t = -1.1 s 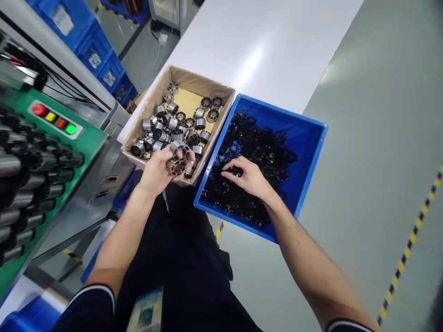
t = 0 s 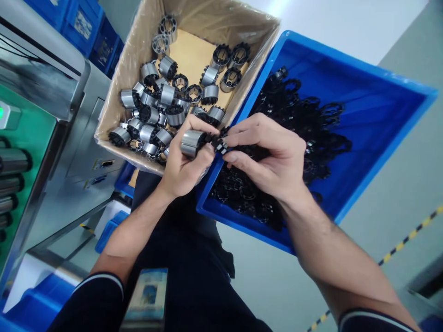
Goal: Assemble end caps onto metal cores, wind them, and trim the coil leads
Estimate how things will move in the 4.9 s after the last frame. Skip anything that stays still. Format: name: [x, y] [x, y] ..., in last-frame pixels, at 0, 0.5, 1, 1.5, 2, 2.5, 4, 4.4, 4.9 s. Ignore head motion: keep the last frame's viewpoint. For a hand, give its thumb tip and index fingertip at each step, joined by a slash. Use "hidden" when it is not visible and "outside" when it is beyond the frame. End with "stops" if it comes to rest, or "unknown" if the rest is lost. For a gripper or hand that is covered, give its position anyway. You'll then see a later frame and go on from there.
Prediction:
silver metal stator core: [192, 142] [210, 144] [211, 147] [191, 150] [208, 140] [214, 144] hidden hidden hidden
silver metal stator core: hidden [205, 166] [204, 169] [193, 168] [203, 165] [205, 165] [209, 147] [200, 143] [213, 146]
handful of black plastic end caps: [232, 147] [229, 140] [230, 141] [258, 138] [243, 146] [242, 152] [249, 145] [240, 151] [237, 150]
left hand: [219, 135]/[209, 138] [209, 123]/[224, 114] [208, 130]/[228, 113] [183, 111]/[201, 141] [200, 114]/[209, 130] [205, 133]/[224, 134] [240, 158]/[224, 141] [217, 145]/[215, 136] [213, 142]/[227, 130]
right hand: [217, 158]/[218, 149] [210, 163]/[217, 151] [212, 166]/[216, 144] [242, 154]/[252, 120] [229, 156]/[230, 134] [215, 159]/[223, 137] [235, 151]/[233, 126] [216, 170]/[238, 130] [211, 162]/[227, 139]

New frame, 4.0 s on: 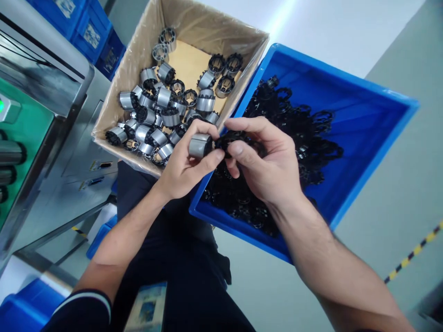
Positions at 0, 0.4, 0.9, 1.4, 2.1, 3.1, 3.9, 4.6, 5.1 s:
silver metal stator core: [200, 146] [192, 141] [205, 145] [210, 148] [205, 138] [203, 145] hidden hidden [188, 76]
silver metal stator core: [167, 39] [167, 39] [167, 39] [167, 39] [167, 39] [167, 39] [168, 23] [168, 6] [207, 138]
silver metal stator core: [160, 53] [160, 53] [160, 53] [160, 53] [160, 53] [160, 53] [170, 48] [178, 42] [205, 161]
handful of black plastic end caps: [237, 143] [228, 148] [226, 148] [225, 152] [232, 140] [257, 143] hidden hidden hidden
handful of black plastic end caps: hidden hidden hidden hidden hidden hidden [232, 144] [279, 128] [242, 135]
left hand: [227, 156]/[215, 141] [206, 142]/[206, 136] [202, 139]/[218, 130] [197, 141]/[219, 131] [200, 114]/[213, 124] [219, 144]/[220, 128] [186, 30]/[165, 20] [166, 29]/[181, 20] [187, 116]/[221, 133]
right hand: [222, 148]/[222, 126] [206, 168]/[224, 127] [201, 160]/[217, 138] [204, 165]/[217, 142] [206, 163]/[225, 123] [216, 143]/[232, 139] [230, 150]/[229, 145] [248, 131]/[263, 119] [231, 131]/[238, 117]

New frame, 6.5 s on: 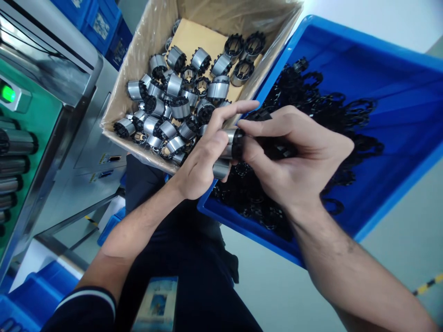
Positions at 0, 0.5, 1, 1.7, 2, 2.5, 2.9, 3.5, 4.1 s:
silver metal stator core: [229, 143] [203, 128] [220, 132] [214, 128] [214, 129] [218, 133] [187, 115] hidden hidden
silver metal stator core: [221, 169] [209, 153] [216, 160] [208, 159] [208, 159] [211, 161] [179, 147] [192, 120] [223, 134]
handful of black plastic end caps: [256, 143] [274, 134] [255, 134] [253, 137] [258, 140] [265, 151] [310, 110] [272, 128] [272, 142]
left hand: [227, 127]/[249, 104] [198, 99]/[220, 93] [212, 119]/[230, 119] [200, 118]/[232, 111] [206, 123]/[234, 115] [214, 124]/[236, 122] [208, 132]/[207, 104] [195, 83]/[209, 106] [211, 109]/[249, 123]
right hand: [243, 132]/[235, 132] [231, 161]/[264, 116] [227, 152]/[250, 120] [222, 151]/[245, 123] [222, 150]/[243, 124] [216, 156]/[236, 137] [280, 119]/[316, 88] [263, 132]/[269, 104] [221, 154]/[238, 113]

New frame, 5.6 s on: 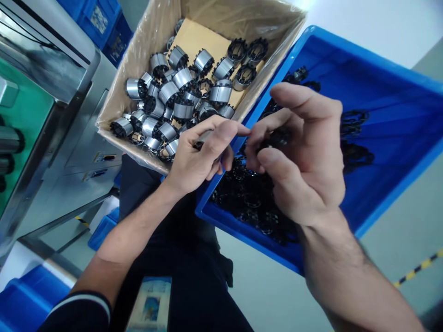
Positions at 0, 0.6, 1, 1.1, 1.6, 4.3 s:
silver metal stator core: [204, 140] [223, 137] [228, 140] [227, 140] hidden hidden
handful of black plastic end caps: [276, 140] [238, 138] [235, 141] [235, 142] hidden hidden
left hand: [220, 111]/[242, 129] [211, 115]/[233, 128] [226, 121]/[241, 126] [235, 128]/[248, 124] [217, 11]/outside outside
right hand: [251, 156]/[264, 108] [222, 164]/[247, 112] [221, 165]/[239, 122] [220, 165]/[238, 122] [262, 99]/[268, 63] outside

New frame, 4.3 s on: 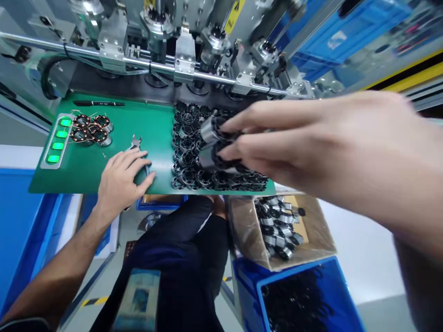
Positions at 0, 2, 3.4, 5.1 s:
left hand: [152, 172]/[151, 165] [256, 188]/[244, 189] [301, 223]/[311, 215] [142, 175]/[145, 181]
right hand: [251, 158]/[234, 138] [289, 236]/[291, 231] [298, 231]/[304, 227] unknown

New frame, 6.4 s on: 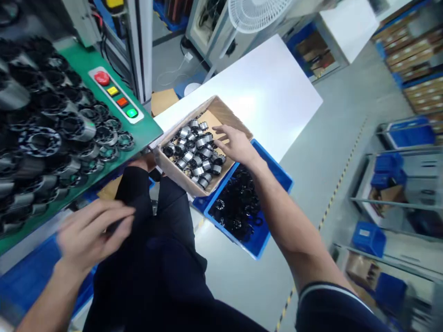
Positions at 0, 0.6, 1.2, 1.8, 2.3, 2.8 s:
pair of metal cores with black caps: hidden [223, 127] [218, 138] [216, 138] [148, 139] outside
right hand: [212, 141]/[209, 132] [217, 134]/[220, 132] [217, 140]/[216, 138] [206, 140]/[211, 143] unknown

